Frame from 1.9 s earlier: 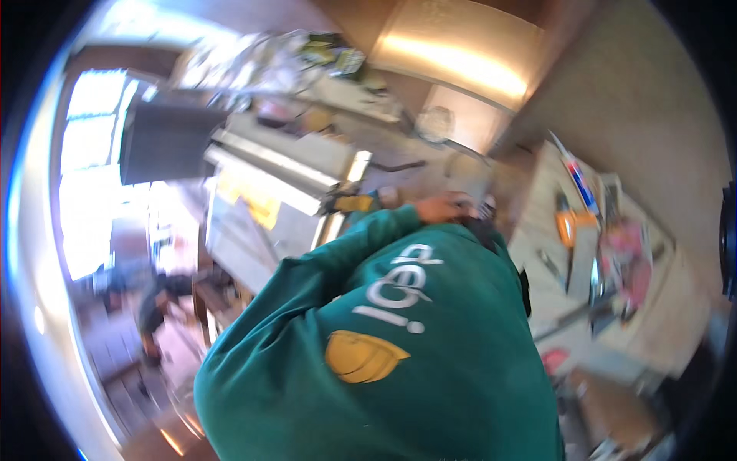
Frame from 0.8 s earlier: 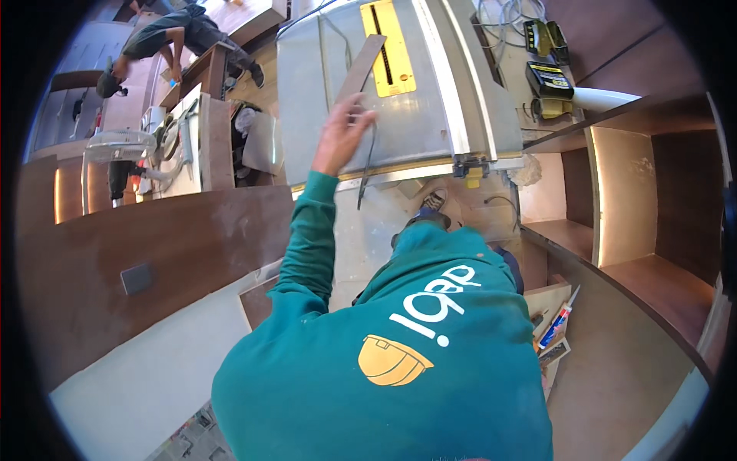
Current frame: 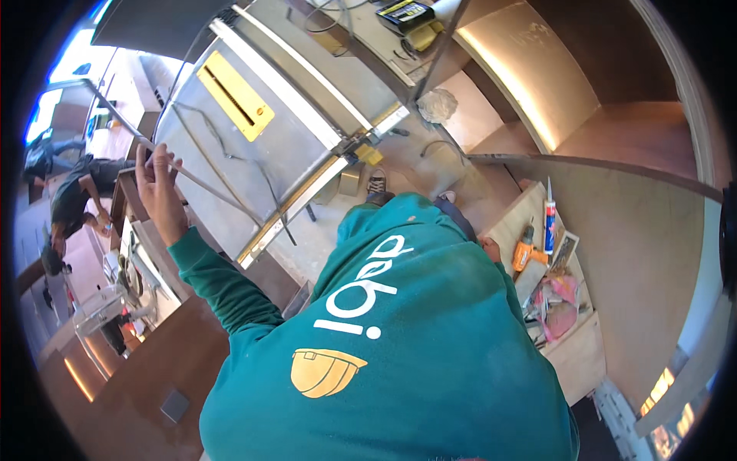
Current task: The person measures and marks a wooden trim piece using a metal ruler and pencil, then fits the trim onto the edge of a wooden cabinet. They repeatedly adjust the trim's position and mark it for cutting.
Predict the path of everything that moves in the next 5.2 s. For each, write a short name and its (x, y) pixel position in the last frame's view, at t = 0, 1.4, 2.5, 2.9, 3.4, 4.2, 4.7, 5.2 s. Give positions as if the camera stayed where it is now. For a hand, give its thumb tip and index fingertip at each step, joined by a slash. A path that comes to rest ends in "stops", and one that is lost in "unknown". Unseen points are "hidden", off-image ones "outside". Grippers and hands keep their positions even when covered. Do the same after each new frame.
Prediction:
thin brown wooden trim strip: (173, 165) (503, 166) (522, 167) (525, 181) (528, 136) (527, 135) (523, 141) (522, 114)
left hand: (160, 150)/(150, 144) (476, 101)/(481, 106) (506, 123)/(518, 90) (536, 177)/(539, 171) (543, 117)/(544, 113) (534, 105)/(533, 101) (523, 105)/(520, 100) (500, 66)/(470, 52)
right hand: (477, 240)/(474, 242) (527, 244)/(534, 244) (553, 221)/(556, 217) (575, 208)/(591, 201) (508, 193)/(515, 186) (520, 199)/(521, 194) (522, 203)/(524, 197) (550, 182)/(553, 174)

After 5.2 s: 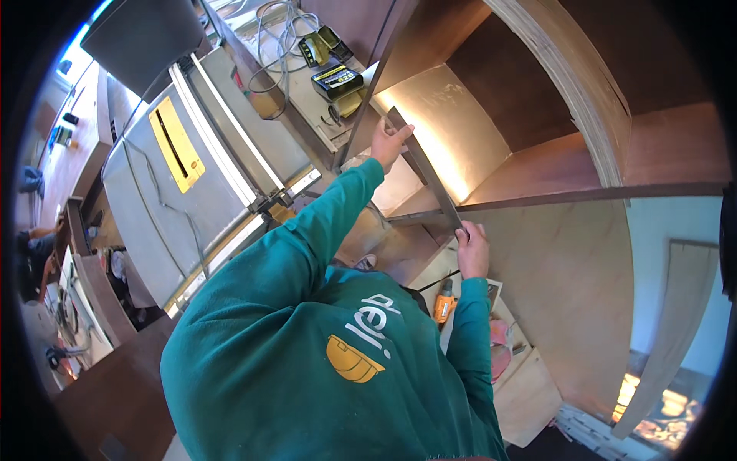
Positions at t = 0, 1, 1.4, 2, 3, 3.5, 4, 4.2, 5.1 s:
thin brown wooden trim strip: (428, 171) (421, 156) (423, 160) (421, 174) (392, 145) (378, 130) (376, 122) (371, 119) (407, 164)
left hand: (411, 127)/(386, 116) (394, 108)/(373, 108) (394, 112)/(381, 115) (379, 111)/(376, 109) (373, 93)/(375, 95) (360, 88)/(364, 90) (360, 84)/(365, 86) (353, 76)/(360, 81) (373, 97)/(379, 103)
right hand: (460, 231)/(463, 224) (461, 217)/(464, 215) (464, 220)/(466, 219) (459, 240)/(471, 235) (386, 274)/(399, 268) (389, 358)/(392, 362) (400, 355)/(402, 355) (435, 366)/(436, 364) (467, 352)/(471, 350)

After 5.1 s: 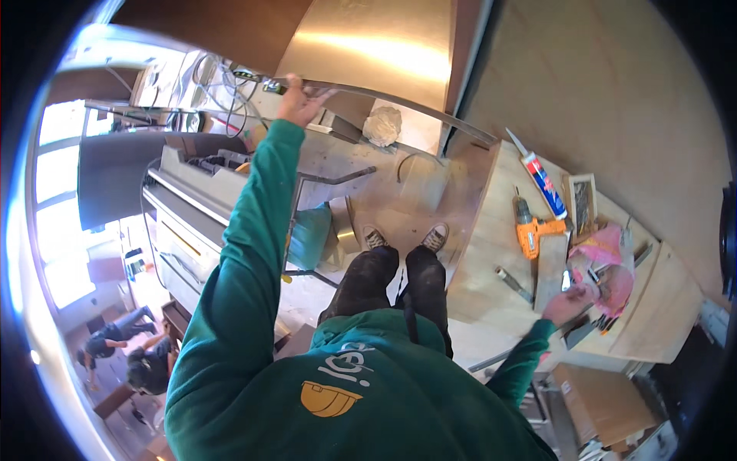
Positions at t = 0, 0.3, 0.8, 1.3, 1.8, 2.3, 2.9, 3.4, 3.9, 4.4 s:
thin brown wooden trim strip: (389, 98) (402, 89) (394, 82) (388, 73) (385, 71) (386, 70) (388, 72) (388, 81) stops
black pencil: hidden (512, 160) (490, 124) (497, 107) (497, 107) (497, 107) (495, 106) (482, 111) stops
left hand: (293, 72)/(310, 68) (307, 67)/(326, 65) (314, 59)/(321, 56) (314, 56)/(289, 65) (315, 54)/(290, 65) (312, 52)/(290, 63) (318, 55)/(301, 64) (388, 70)/(348, 75) (380, 70)/(384, 69) (379, 68)/(385, 67)
right hand: (577, 286)/(582, 281) (495, 151)/(518, 135) (470, 119)/(477, 114) (475, 105)/(483, 100) (476, 105)/(483, 101) (474, 102)/(484, 102) (473, 101)/(482, 101) (462, 108)/(472, 105) (468, 114)/(476, 108) (467, 113)/(476, 107)

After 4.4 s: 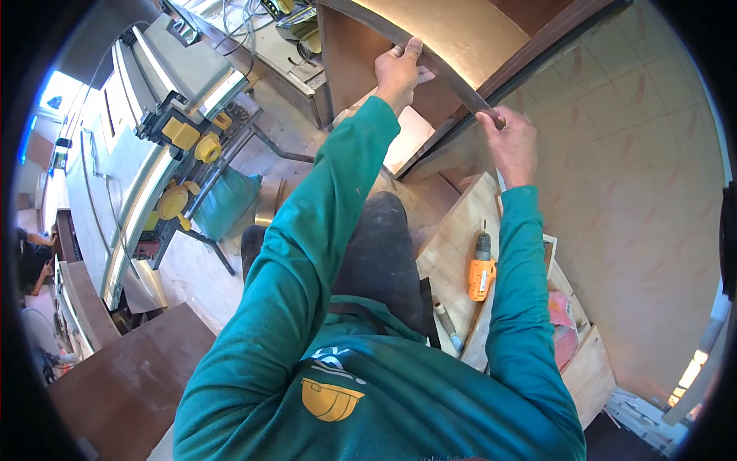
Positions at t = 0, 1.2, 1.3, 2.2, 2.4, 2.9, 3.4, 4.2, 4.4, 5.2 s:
thin brown wooden trim strip: (420, 51) (410, 83) (410, 83) (419, 64) (417, 60) (420, 60) (419, 59) (421, 59) (418, 55) (422, 60)
black pencil: (499, 122) (503, 161) (503, 160) (511, 153) (511, 157) (514, 155) (515, 146) (511, 134) (504, 124) (499, 120)
left hand: (419, 37)/(417, 46) (383, 66)/(386, 65) (382, 65)/(385, 63) (359, 10)/(323, 12) (359, 11)/(321, 7) (360, 8)/(322, 3) (356, 5)/(322, 1) (359, 5)/outside (353, 6)/outside (403, 39)/(334, 3)
right hand: (481, 115)/(490, 116) (482, 146)/(481, 152) (482, 145)/(481, 152) (494, 136)/(494, 143) (494, 140)/(495, 145) (495, 136)/(496, 143) (495, 130)/(500, 138) (488, 122)/(498, 122) (479, 110)/(486, 111) (479, 107)/(485, 109)

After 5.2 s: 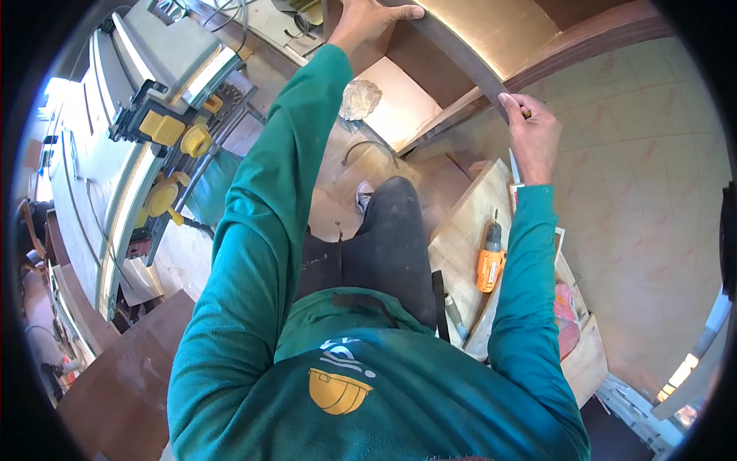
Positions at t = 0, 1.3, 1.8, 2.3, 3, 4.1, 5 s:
thin brown wooden trim strip: (443, 38) (458, 48) (454, 43) (433, 23) (434, 23) (449, 41) (466, 48)
black pencil: (525, 112) (531, 113) (532, 110) (533, 113) (533, 114) (536, 117) (519, 126)
left hand: (420, 13)/outside (428, 7)/outside (440, 16)/(422, 6) (490, 69)/(421, 13) outside outside outside
right hand: (505, 96)/(509, 98) (509, 95)/(514, 97) (512, 94)/(517, 98) (513, 95)/(517, 100) (513, 95)/(517, 102) (518, 98)/(525, 101) (514, 116)/(519, 104)

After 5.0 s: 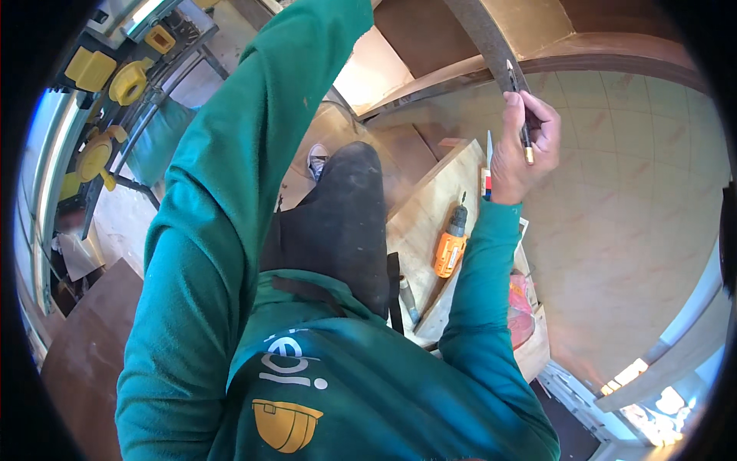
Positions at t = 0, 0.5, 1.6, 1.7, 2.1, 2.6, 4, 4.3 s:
thin brown wooden trim strip: (472, 18) (481, 26) (488, 29) (488, 29) (487, 32) (455, 23) (393, 212) (397, 208)
black pencil: (521, 113) (522, 115) (523, 111) (521, 111) (521, 112) (542, 179) (486, 232) (511, 277)
left hand: outside outside outside outside outside outside (401, 212)/(391, 197) (396, 209)/(390, 198)
right hand: (518, 101)/(526, 89) (510, 84)/(520, 81) (511, 80)/(522, 80) (511, 80)/(521, 79) (510, 80)/(519, 77) (542, 144)/(550, 135) (483, 208)/(473, 206) (523, 263)/(505, 248)

